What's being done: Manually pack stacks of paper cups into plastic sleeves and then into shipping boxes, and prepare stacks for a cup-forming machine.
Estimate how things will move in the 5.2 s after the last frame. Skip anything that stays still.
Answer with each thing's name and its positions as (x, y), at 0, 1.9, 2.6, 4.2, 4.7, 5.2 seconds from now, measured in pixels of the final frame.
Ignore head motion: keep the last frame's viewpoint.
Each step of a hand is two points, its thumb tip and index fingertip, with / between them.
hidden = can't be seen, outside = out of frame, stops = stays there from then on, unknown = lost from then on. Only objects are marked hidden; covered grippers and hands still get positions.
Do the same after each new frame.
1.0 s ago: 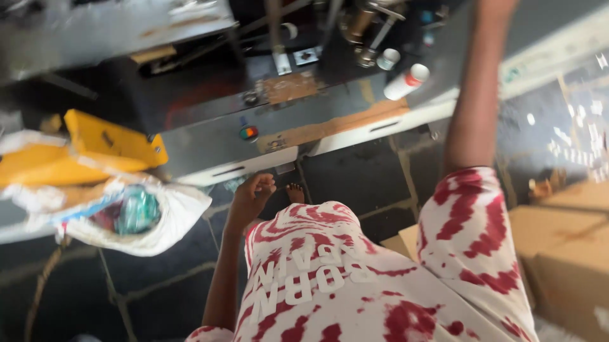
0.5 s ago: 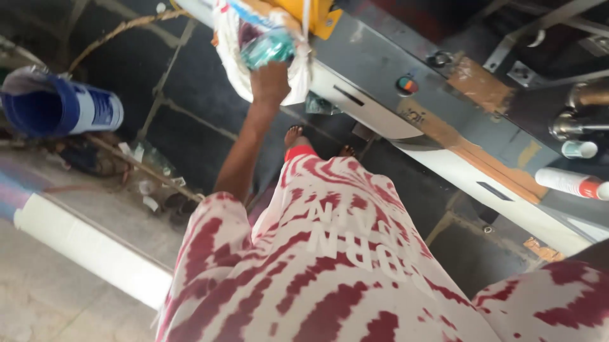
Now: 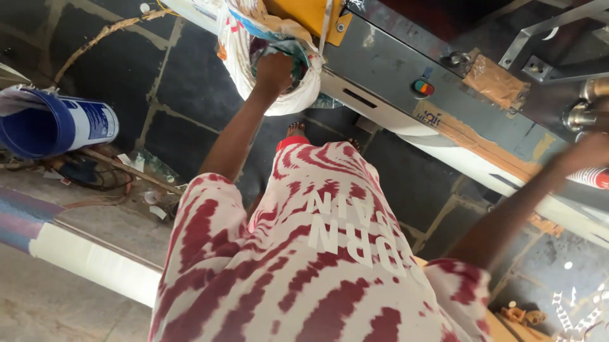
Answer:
clear plastic sleeve with green print: (285, 55) hidden (325, 101) (424, 134) (387, 119) (363, 115)
long stack of white paper cups: hidden hidden hidden hidden outside (413, 133)
right hand: outside/(596, 101) (275, 83)/(265, 43) (343, 101)/(349, 107) unknown

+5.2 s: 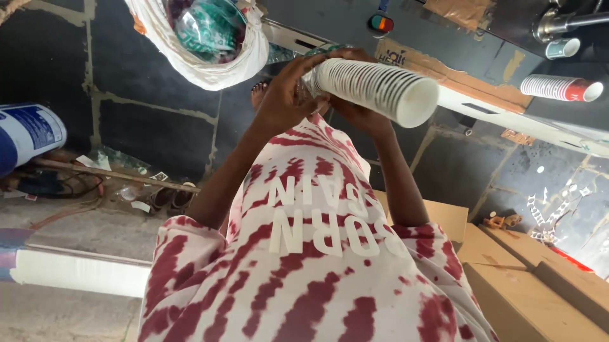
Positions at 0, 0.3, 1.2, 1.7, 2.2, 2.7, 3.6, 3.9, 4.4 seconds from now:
clear plastic sleeve with green print: (312, 76) (288, 85) (366, 77) (351, 90) (383, 92) (375, 100) (359, 83) (356, 93) (365, 109)
long stack of white paper cups: (369, 87) (345, 77) (284, 80) (301, 77) (396, 100) (374, 106) (360, 94) (355, 102) (360, 117)
left hand: (324, 103)/(324, 57) (329, 101)/(330, 59) (355, 91)/(357, 73) (357, 94)/(359, 77) (349, 79)/(358, 75) (372, 95)/(380, 83) (353, 83)/(357, 76) (356, 95)/(359, 89) (374, 84)/(381, 85)
right hand: (333, 101)/(343, 73) (342, 102)/(355, 74) (487, 75)/(495, 89) (390, 120)/(384, 95) (346, 119)/(348, 118) (379, 93)/(380, 91) (356, 90)/(366, 85) (370, 87)/(386, 81) (385, 101)/(383, 104)

